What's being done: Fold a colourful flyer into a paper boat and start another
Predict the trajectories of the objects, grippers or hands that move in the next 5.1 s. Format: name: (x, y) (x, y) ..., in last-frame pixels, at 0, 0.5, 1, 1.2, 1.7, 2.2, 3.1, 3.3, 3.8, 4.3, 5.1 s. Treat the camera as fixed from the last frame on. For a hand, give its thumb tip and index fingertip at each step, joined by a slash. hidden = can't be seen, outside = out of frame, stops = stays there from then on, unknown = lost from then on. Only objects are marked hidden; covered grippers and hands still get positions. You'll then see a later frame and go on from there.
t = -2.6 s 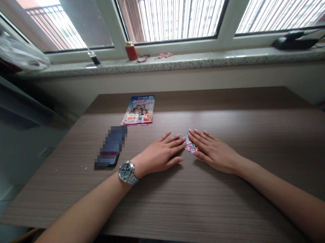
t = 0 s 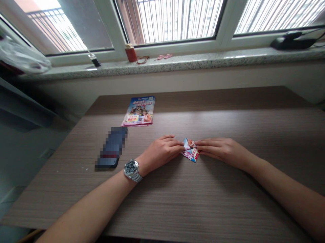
folded colourful paper flyer: (191, 150) (191, 147) (190, 145) (190, 141) (189, 144) (190, 145) (188, 143) stops
left hand: (183, 153)/(186, 150) (181, 153)/(186, 149) (180, 147)/(183, 145) (180, 144)/(182, 140) (182, 146)/(185, 137) (184, 153)/(190, 147) (189, 162)/(195, 154) (187, 160)/(194, 153) (184, 153)/(188, 144) (184, 155)/(188, 145) (185, 157)/(191, 145)
right hand: (204, 153)/(195, 151) (205, 153)/(194, 150) (204, 148)/(195, 147) (204, 145)/(199, 143) (199, 145)/(195, 142) (198, 145)/(194, 141) (198, 148)/(191, 142) (198, 148)/(191, 142) (198, 152)/(190, 146) stops

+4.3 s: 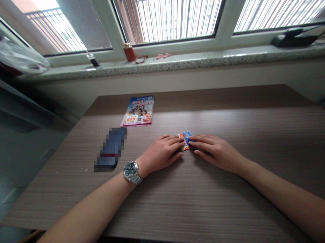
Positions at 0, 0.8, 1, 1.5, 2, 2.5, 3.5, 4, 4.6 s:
left hand: (183, 154)/(187, 145) (184, 157)/(190, 145) (183, 155)/(188, 144) (183, 156)/(189, 147) (184, 154)/(188, 149) (184, 156)/(188, 150) (181, 146)/(180, 146) (183, 144)/(182, 143) (184, 147)/(186, 144)
right hand: (197, 152)/(188, 145) (197, 153)/(187, 145) (197, 154)/(188, 147) (198, 152)/(189, 148) (199, 153)/(190, 152) (199, 153)/(190, 152) (196, 145)/(193, 143) (196, 148)/(186, 144) (195, 148)/(187, 146)

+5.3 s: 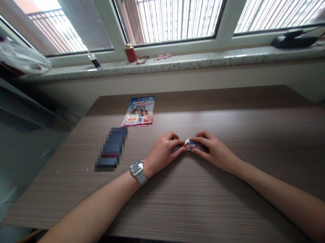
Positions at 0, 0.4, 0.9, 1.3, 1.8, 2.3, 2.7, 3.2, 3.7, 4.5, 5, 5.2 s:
folded colourful paper flyer: (188, 145) (189, 146) (190, 146) (192, 147) (192, 146) (192, 147) (193, 147) (193, 147) (193, 148) stops
left hand: (186, 149)/(187, 144) (186, 150)/(187, 144) (187, 149)/(188, 145) (187, 148)/(188, 143) (184, 144)/(183, 144) (185, 144)/(184, 146) (186, 146)/(186, 145) (186, 146)/(184, 146) (187, 147)/(185, 146) (186, 147)/(184, 150) (185, 146)/(185, 148) (185, 149)/(183, 152)
right hand: (193, 150)/(189, 142) (193, 151)/(190, 141) (194, 151)/(194, 143) (196, 146)/(196, 148) (196, 146)/(197, 145) (196, 146)/(196, 147) (197, 145)/(196, 147) (197, 144)/(196, 148) (197, 145)/(198, 148) stops

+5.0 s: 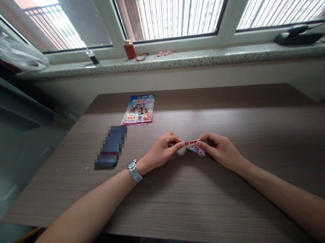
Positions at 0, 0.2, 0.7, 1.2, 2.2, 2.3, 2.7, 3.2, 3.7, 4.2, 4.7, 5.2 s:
left hand: (185, 144)/(185, 147) (186, 148)/(184, 151) (190, 150)/(189, 152) (189, 147)/(187, 149) (190, 147)/(188, 149) (190, 147)/(188, 148) (189, 149)/(187, 151) (188, 147)/(189, 146) (185, 144)/(184, 143) (185, 144)/(186, 141) stops
right hand: (197, 144)/(197, 146) (197, 146)/(196, 147) (195, 149)/(195, 151) (192, 152)/(195, 154) (192, 151)/(194, 154) (193, 150)/(193, 150) (195, 148)/(194, 151) (194, 150)/(192, 148) (198, 144)/(197, 142) (197, 146)/(198, 142) (198, 144)/(197, 140) (198, 144)/(197, 145)

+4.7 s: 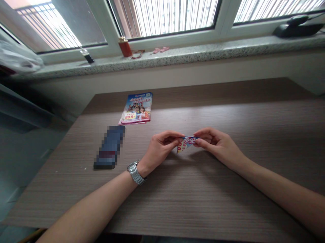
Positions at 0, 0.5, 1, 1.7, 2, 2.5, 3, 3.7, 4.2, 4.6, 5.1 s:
folded colourful paper flyer: (186, 142) (186, 142) (186, 143) (187, 146) (186, 144) (186, 144) (185, 145) (186, 150) (190, 144) stops
left hand: (182, 142)/(184, 137) (182, 141)/(183, 138) (181, 142)/(183, 138) (184, 146)/(186, 143) (182, 142)/(183, 139) (182, 141)/(182, 139) (182, 142)/(182, 139) (187, 147)/(188, 142) (189, 147)/(188, 146) stops
right hand: (195, 142)/(195, 137) (196, 142)/(195, 142) (196, 142)/(194, 143) (195, 148)/(191, 148) (198, 146)/(187, 138) (199, 140)/(190, 136) (198, 142)/(196, 147) (191, 150)/(189, 152) (193, 145)/(193, 148) (192, 147)/(189, 147) (191, 149)/(191, 153)

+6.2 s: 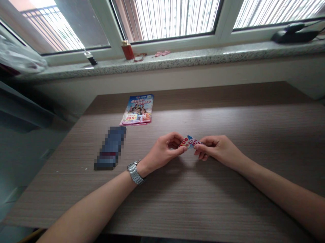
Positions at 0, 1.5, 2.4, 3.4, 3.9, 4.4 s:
left hand: (189, 150)/(185, 144) (188, 148)/(185, 155) (182, 144)/(181, 150) (187, 157)/(191, 140) (180, 152)/(187, 142) (180, 151)/(187, 142)
right hand: (194, 146)/(196, 152) (194, 146)/(193, 148) (198, 141)/(193, 138) (191, 149)/(187, 132) (191, 152)/(187, 132) (199, 150)/(197, 129)

